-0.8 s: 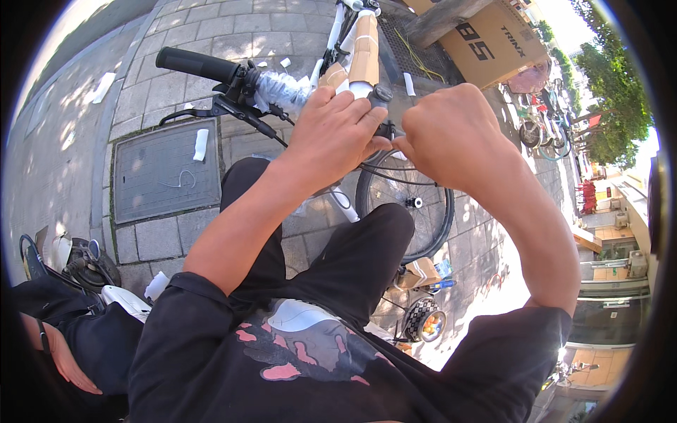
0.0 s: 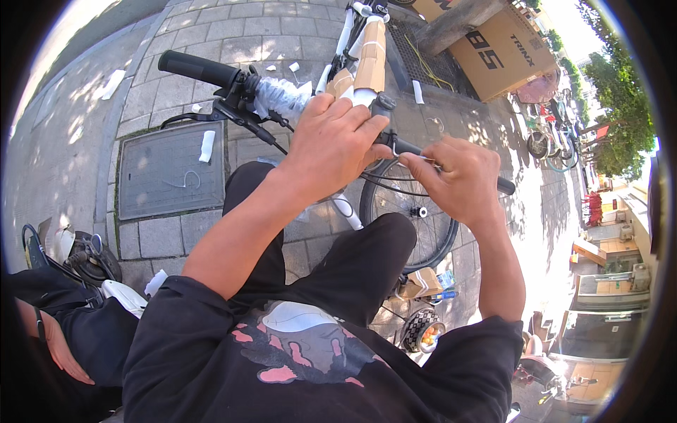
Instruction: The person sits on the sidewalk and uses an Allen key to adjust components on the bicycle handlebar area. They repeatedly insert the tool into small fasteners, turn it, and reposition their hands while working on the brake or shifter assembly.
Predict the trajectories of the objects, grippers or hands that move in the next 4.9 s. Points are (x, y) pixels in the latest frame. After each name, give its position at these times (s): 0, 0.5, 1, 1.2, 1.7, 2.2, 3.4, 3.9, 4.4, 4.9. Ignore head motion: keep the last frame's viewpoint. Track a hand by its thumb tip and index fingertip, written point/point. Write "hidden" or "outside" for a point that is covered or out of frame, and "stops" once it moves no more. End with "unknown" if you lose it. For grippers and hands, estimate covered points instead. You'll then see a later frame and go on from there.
left hand: (383, 152)/(384, 120) (381, 149)/(380, 118) (359, 141)/(358, 117) (361, 142)/(366, 120) (364, 142)/(367, 119) (365, 145)/(370, 121) (367, 143)/(371, 121) (366, 142)/(369, 121) (370, 148)/(368, 121) (391, 152)/(390, 120)
right hand: (408, 160)/(429, 162) (406, 158)/(424, 162) (406, 161)/(430, 160) (405, 159)/(432, 161) (403, 150)/(424, 146) (411, 153)/(437, 153) (428, 155)/(434, 157) (410, 154)/(440, 157) (411, 136)/(432, 140) (420, 158)/(443, 161)

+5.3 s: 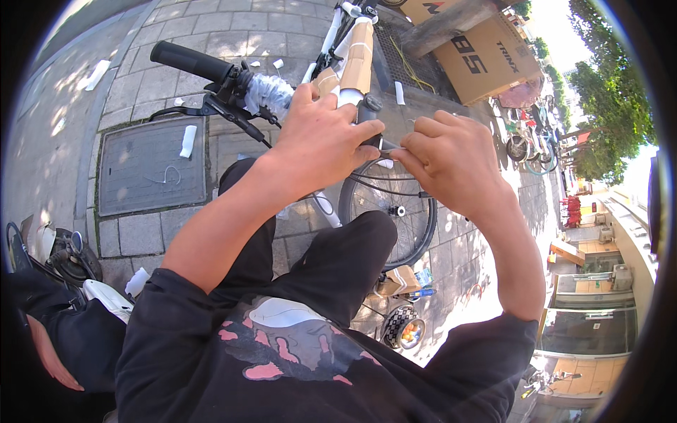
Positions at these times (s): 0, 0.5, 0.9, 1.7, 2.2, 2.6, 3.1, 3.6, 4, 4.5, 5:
silver Allen key: (386, 150) (387, 153) hidden hidden hidden hidden hidden hidden hidden (353, 155) (353, 154)
left hand: (372, 153)/(377, 127) (384, 164)/(377, 126) (376, 158)/(365, 134) (368, 154)/(367, 128) (374, 156)/(372, 123) (345, 145)/(349, 118) (337, 138)/(347, 118) (343, 139)/(349, 123) (332, 137)/(328, 112) (339, 149)/(349, 119) (339, 152)/(352, 119)
right hand: (400, 154)/(423, 158) (404, 154)/(421, 156) (400, 150)/(406, 150) (399, 165)/(401, 154) (396, 150)/(408, 146) (397, 147)/(411, 138) (401, 143)/(406, 140) (387, 156)/(388, 143) (348, 163)/(356, 155) (366, 160)/(383, 161) (360, 162)/(381, 163)

